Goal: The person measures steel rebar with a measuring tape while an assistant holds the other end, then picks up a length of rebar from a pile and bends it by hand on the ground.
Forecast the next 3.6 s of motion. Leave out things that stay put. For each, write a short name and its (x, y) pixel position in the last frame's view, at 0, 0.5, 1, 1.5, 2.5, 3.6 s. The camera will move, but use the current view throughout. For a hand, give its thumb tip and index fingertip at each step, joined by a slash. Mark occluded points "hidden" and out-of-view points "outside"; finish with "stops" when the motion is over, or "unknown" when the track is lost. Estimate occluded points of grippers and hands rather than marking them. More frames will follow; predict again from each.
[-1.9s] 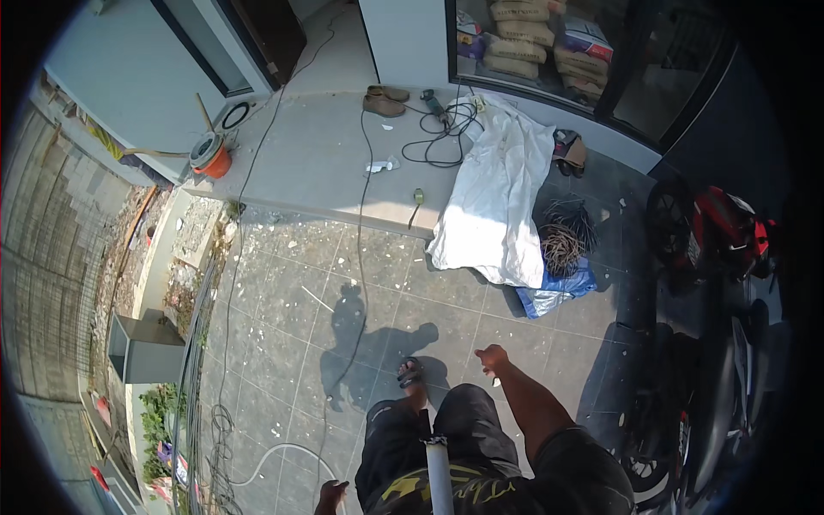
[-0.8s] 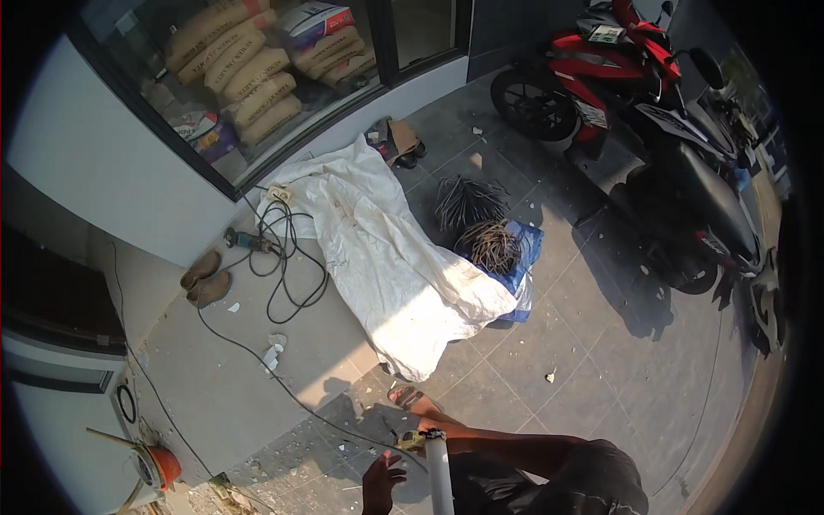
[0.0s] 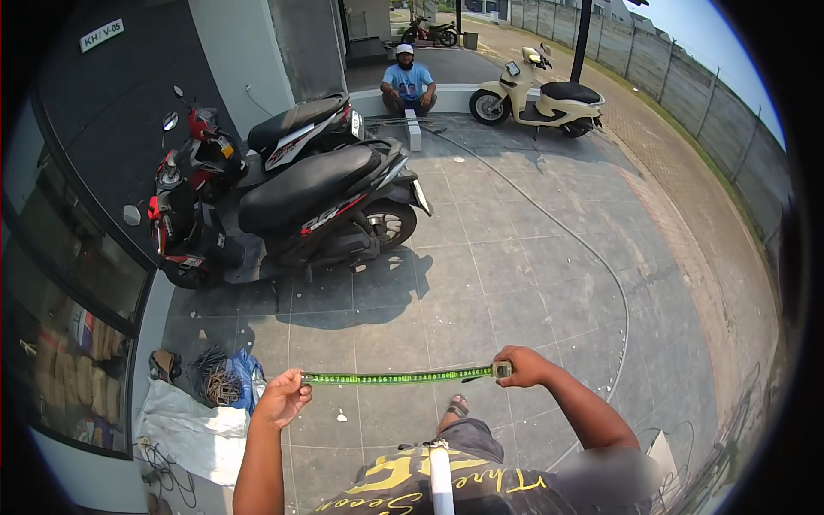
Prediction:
green tape measure: (501, 370) (605, 153) (561, 94) (503, 76) (439, 68) (406, 71)
left hand: (298, 375)/(303, 376) (317, 131)/(323, 130) (371, 92)/(372, 93) (381, 87)/(382, 89) (364, 84)/(364, 86) (369, 118)/(371, 127)
right hand: (502, 382)/(499, 365) (620, 214)/(611, 199) (581, 139)/(578, 133) (511, 98)/(509, 97) (442, 77)/(443, 75) (424, 29)/(419, 26)

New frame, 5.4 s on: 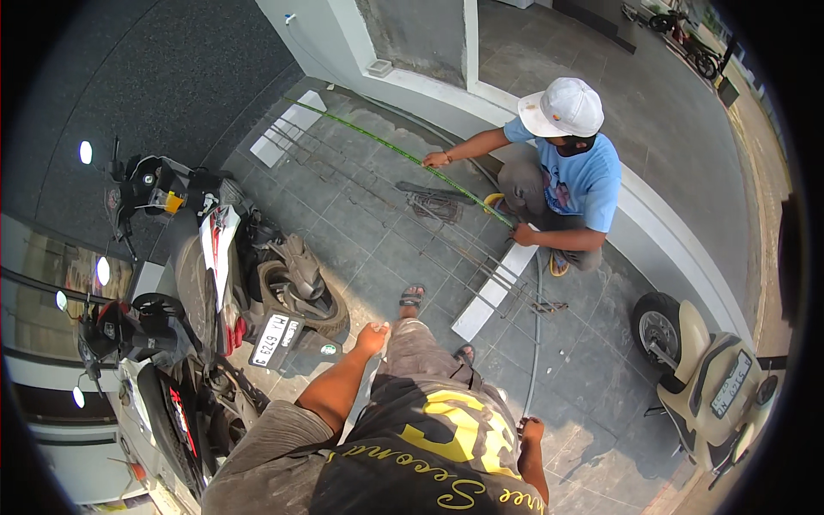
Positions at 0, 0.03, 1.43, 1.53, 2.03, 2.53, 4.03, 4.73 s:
right hand: (524, 418)/(529, 414) (524, 418)/(529, 415) (514, 424)/(518, 422) (513, 423)/(517, 421) (507, 425)/(512, 425) (500, 433)/(505, 432) (493, 434)/(497, 437) (494, 435)/(497, 438)

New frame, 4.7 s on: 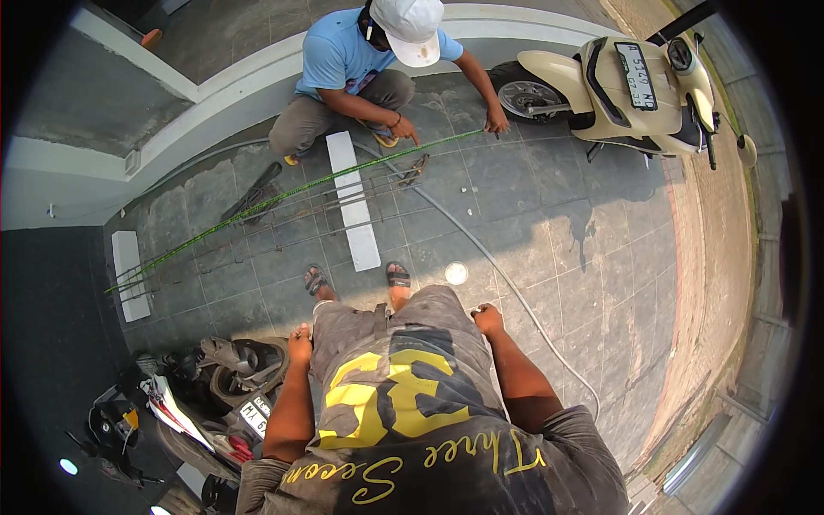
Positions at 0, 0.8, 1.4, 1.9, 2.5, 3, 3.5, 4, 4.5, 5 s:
left hand: (305, 324)/(308, 330) (306, 322)/(307, 327) (306, 323)/(307, 329) (305, 324)/(308, 330) (306, 325)/(308, 331) (306, 323)/(308, 328) (305, 322)/(307, 328) (298, 309)/(300, 314) (311, 327)/(313, 334) (384, 275)/(376, 284)
right hand: (471, 313)/(478, 310) (473, 311)/(480, 307) (470, 311)/(478, 308) (473, 313)/(479, 308) (472, 311)/(478, 306) (474, 310)/(480, 303) (469, 296)/(475, 289) outside (477, 376)/(354, 406) (501, 111)/(489, 102)

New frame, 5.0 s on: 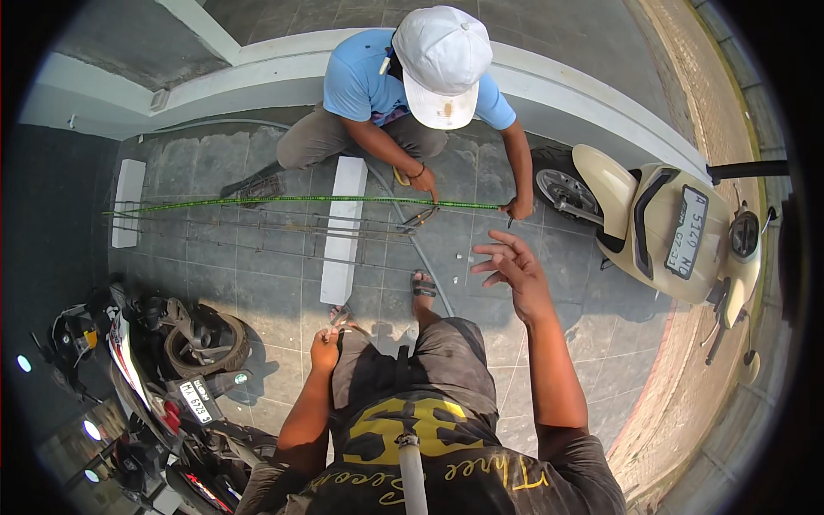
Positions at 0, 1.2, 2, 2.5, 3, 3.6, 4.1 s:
green tape measure: (506, 207) (506, 207) (506, 207) (508, 209) (492, 222) (458, 293) (442, 333)
left hand: (335, 330)/(328, 331) (357, 345)/(349, 344) (350, 352)/(342, 351) (352, 358)/(343, 357) (363, 337)/(356, 336) (432, 286)/(453, 288) (410, 339)/(426, 338)
right hand: (496, 265)/(492, 240) (486, 258)/(494, 252) (492, 241)/(496, 232) (501, 211)/(504, 200) (497, 231)/(497, 225) (462, 319)/(460, 309) (443, 379)/(438, 359)

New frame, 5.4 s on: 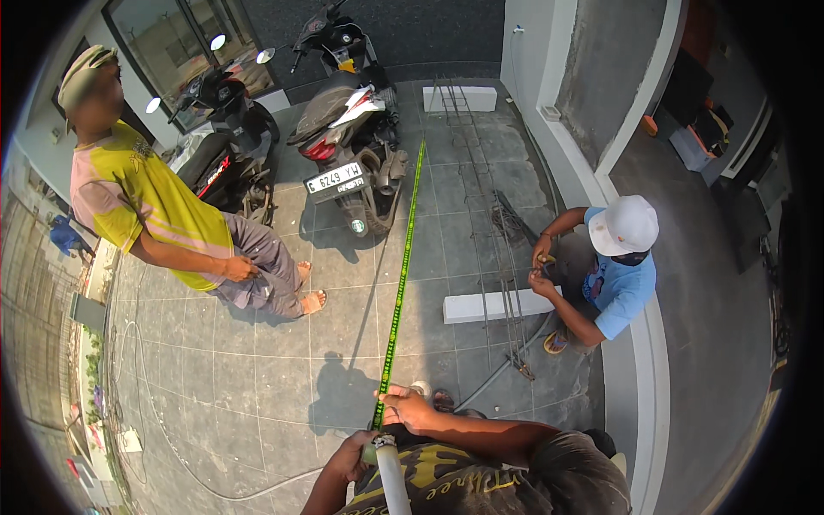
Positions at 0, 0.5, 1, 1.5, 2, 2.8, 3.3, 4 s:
green tape measure: (371, 452) (376, 478) outside outside outside outside outside outside
left hand: (373, 432)/(384, 440) (372, 464)/(380, 468) outside outside outside outside outside outside
right hand: (382, 398)/(379, 400) (387, 406)/(384, 412) (362, 445)/(359, 450) (372, 453)/(369, 456) (360, 473)/(357, 476) (359, 474)/(356, 471) (350, 473)/(346, 471) (304, 467)/(300, 470)

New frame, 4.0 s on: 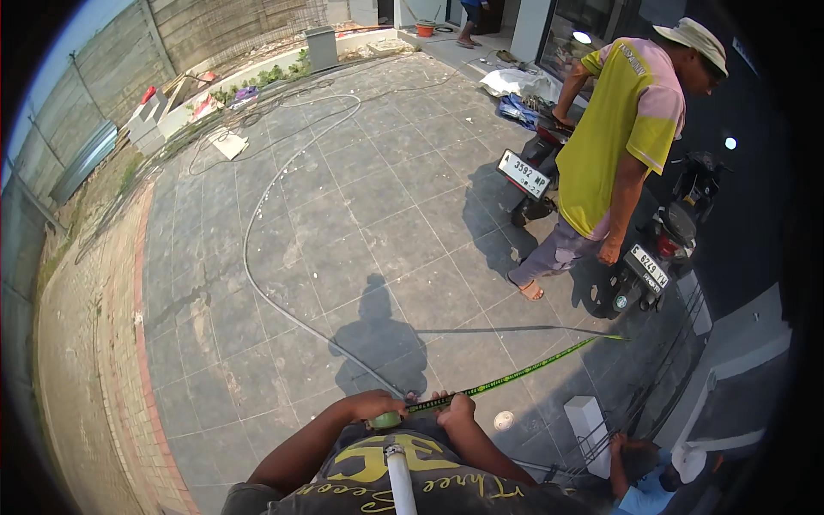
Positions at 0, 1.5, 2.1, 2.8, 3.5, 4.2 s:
green tape measure: (384, 418) (282, 296) (223, 240) (177, 198) (162, 215) (184, 181)
left hand: (403, 408)/(393, 416) (278, 274)/(271, 286) (216, 221)/(215, 232) (186, 193)/(187, 197) (160, 183)/(160, 190) (180, 162)/(184, 167)
right hand: (459, 394)/(454, 392) (332, 311)/(326, 303) (279, 267)/(277, 262) (258, 217)/(260, 216) (269, 181)/(265, 177) (216, 152)/(213, 156)

